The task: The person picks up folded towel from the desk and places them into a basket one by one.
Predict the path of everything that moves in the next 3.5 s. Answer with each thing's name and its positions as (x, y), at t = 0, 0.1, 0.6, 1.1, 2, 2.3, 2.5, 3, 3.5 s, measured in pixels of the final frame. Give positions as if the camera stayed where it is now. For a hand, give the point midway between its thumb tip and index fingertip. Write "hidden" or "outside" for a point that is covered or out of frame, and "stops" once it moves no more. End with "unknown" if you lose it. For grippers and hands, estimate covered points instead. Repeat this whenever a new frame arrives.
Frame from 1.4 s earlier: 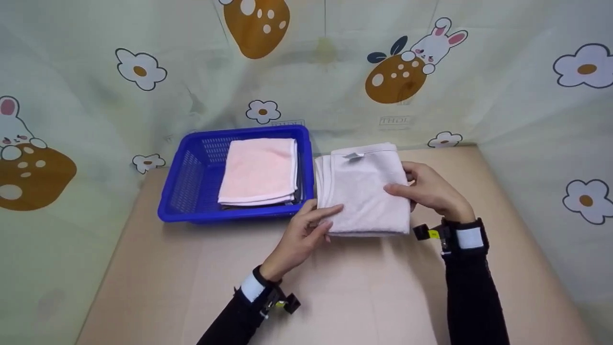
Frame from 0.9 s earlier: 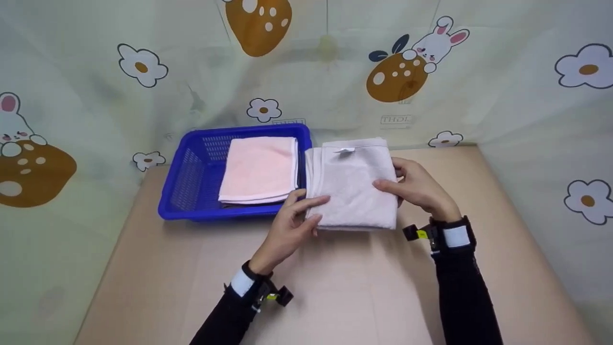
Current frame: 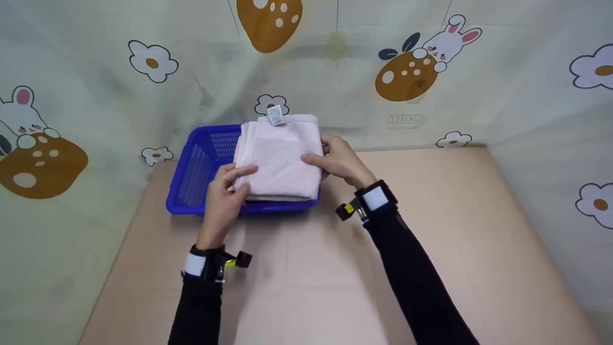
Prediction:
folded white towel: (279, 158) (272, 156) (263, 157) (266, 156) stops
left hand: (248, 179) (242, 178) (233, 177) (237, 178) stops
right hand: (300, 155) (294, 155) (287, 153) (292, 148) (291, 155) stops

